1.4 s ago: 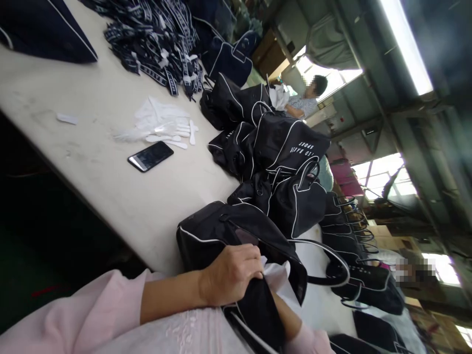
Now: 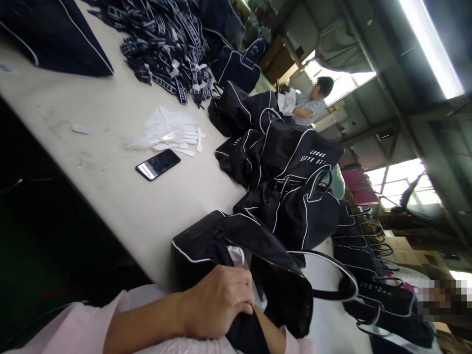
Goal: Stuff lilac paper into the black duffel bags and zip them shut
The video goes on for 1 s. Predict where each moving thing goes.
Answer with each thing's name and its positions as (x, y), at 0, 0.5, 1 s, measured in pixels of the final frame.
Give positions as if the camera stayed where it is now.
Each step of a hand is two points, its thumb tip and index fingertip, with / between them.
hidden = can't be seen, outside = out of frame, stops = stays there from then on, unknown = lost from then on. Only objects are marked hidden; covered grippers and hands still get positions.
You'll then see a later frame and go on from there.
black duffel bag with white piping: (240, 275) (245, 278) (247, 291)
left hand: (251, 303)/(246, 313) (236, 307)/(231, 313) (251, 287)/(248, 295)

